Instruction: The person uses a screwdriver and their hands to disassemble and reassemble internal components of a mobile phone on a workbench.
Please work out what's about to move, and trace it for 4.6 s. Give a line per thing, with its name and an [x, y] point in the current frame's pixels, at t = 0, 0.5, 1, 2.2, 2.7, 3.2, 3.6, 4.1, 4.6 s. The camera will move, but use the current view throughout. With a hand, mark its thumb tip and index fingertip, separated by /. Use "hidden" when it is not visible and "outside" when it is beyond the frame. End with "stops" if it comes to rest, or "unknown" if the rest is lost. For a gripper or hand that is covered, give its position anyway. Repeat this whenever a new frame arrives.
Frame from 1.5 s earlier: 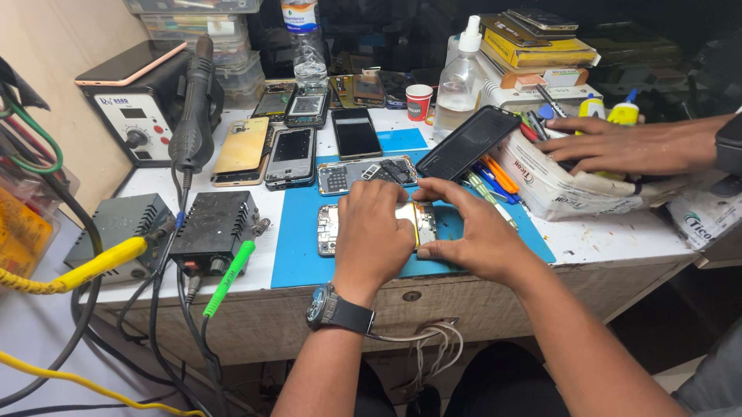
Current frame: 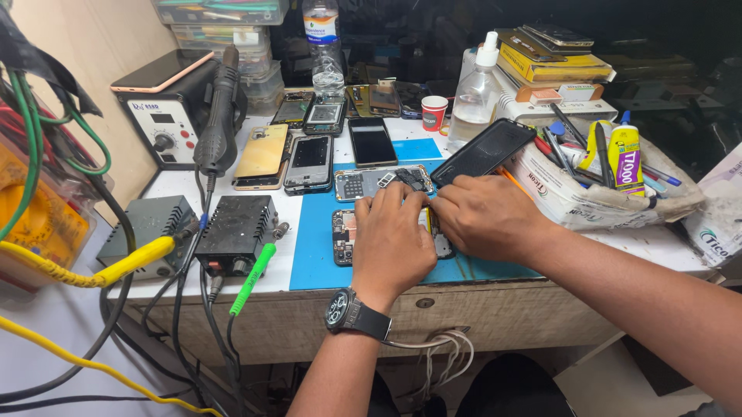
opened phone with exposed battery and cracked screen: [393, 235] [392, 235] [393, 235] [394, 234] [408, 160] stops
left hand: [421, 229]/[425, 202] [421, 230]/[427, 203] [420, 229]/[425, 202] [423, 228]/[429, 202] [402, 209]/[363, 165] [419, 164]/[373, 130] [412, 165]/[375, 135] [404, 155]/[374, 130] [401, 155]/[372, 126]
right hand: [445, 217]/[450, 213] [445, 216]/[444, 206] [446, 218]/[452, 213] [439, 222]/[433, 224] [457, 183]/[449, 183] [431, 208]/[424, 192] [437, 204]/[429, 183] [452, 202]/[434, 182] [441, 204]/[430, 183]

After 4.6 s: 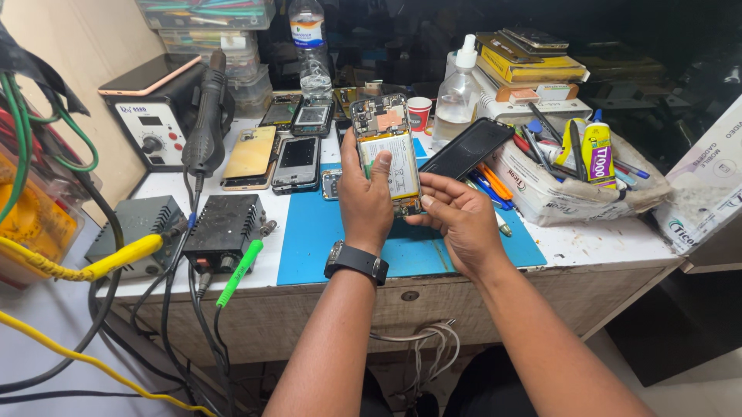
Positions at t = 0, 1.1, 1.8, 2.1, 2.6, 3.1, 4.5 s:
opened phone with exposed battery and cracked screen: [387, 156] [391, 157] [403, 164] [401, 161] [396, 164] [405, 172] [396, 171]
left hand: [384, 150]/[356, 123] [373, 147]/[403, 136] [379, 147]/[414, 136] [382, 149]/[409, 130] [389, 153]/[392, 128] [390, 153]/[395, 127] [398, 159]/[376, 129]
right hand: [424, 198]/[414, 178] [406, 221]/[399, 197] [424, 197]/[424, 174] [405, 204]/[420, 163] [391, 215]/[400, 168] [408, 226]/[414, 167] [415, 215]/[409, 167]

